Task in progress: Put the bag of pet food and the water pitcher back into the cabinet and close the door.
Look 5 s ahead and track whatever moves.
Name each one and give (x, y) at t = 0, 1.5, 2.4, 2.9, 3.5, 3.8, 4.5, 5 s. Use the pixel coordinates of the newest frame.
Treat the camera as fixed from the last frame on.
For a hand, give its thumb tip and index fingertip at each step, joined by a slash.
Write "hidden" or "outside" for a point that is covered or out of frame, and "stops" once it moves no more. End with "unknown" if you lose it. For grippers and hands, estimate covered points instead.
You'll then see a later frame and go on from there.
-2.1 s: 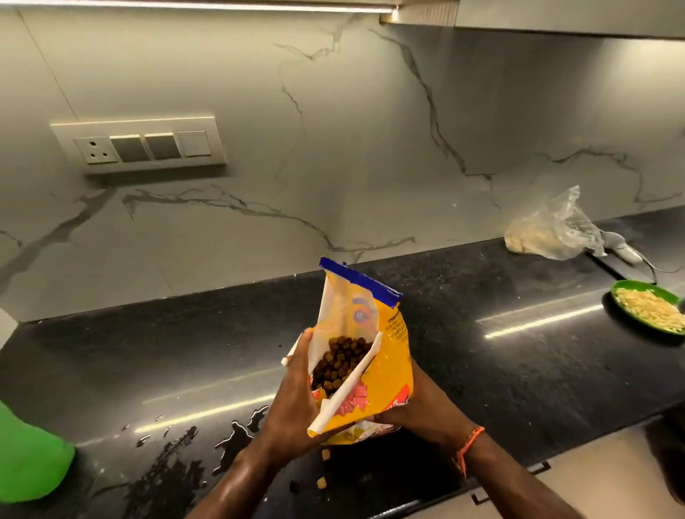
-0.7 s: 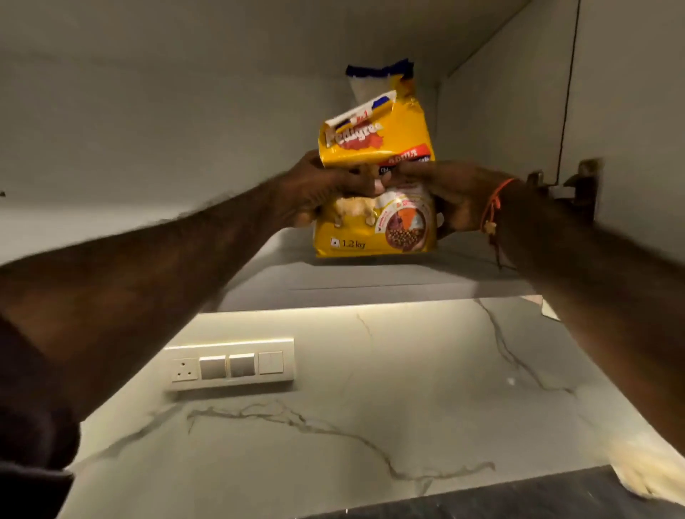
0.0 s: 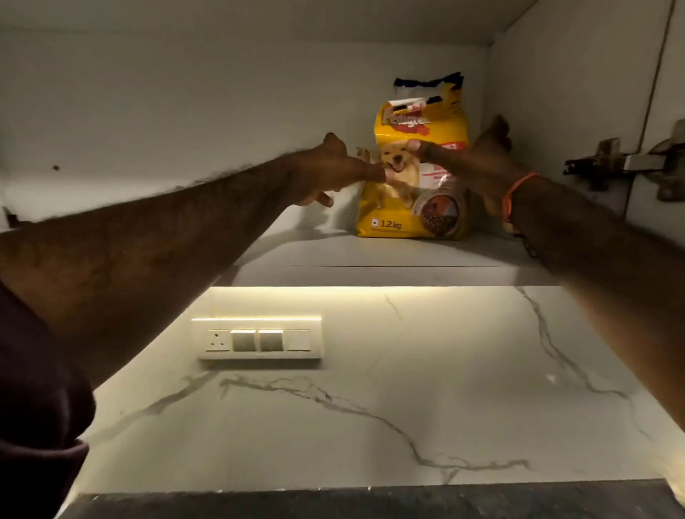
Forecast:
green water bottle: hidden outside outside (3, 86) (125, 140) (110, 139) (102, 135) (102, 135)
left hand: (400, 169)/(352, 151) outside outside outside/(24, 29) (112, 131)/(94, 96) (120, 133)/(70, 78) (232, 230)/(241, 140) unknown
right hand: (408, 140)/(490, 122) outside outside outside/(42, 65) (92, 149)/(163, 124) (111, 167)/(199, 111) (242, 281)/(314, 180) unknown

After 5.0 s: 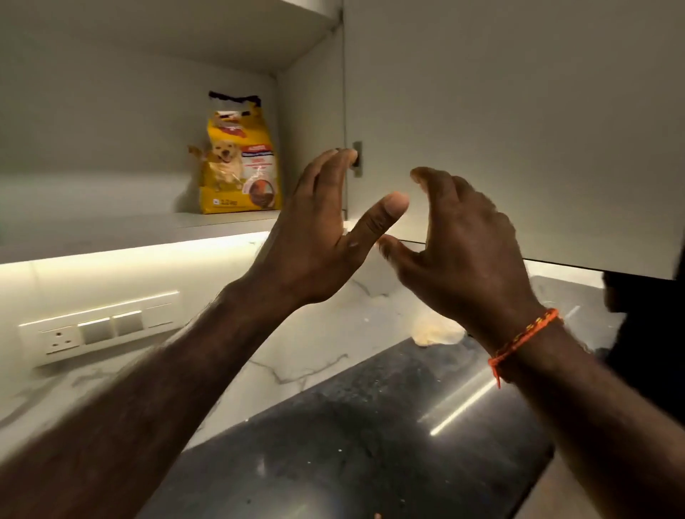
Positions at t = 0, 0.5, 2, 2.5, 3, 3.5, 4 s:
cabinet door with task sheet: (514, 123) (514, 123) (175, 79) (136, 96) (60, 83) stops
left hand: (393, 194)/(351, 143) (627, 234)/(587, 138) (88, 141)/(85, 123) (83, 176)/(47, 115) (69, 206)/(36, 142) unknown
right hand: (377, 236)/(416, 167) (619, 237)/outside (77, 243)/(143, 154) (97, 235)/(117, 180) (88, 245)/(93, 203) outside unknown

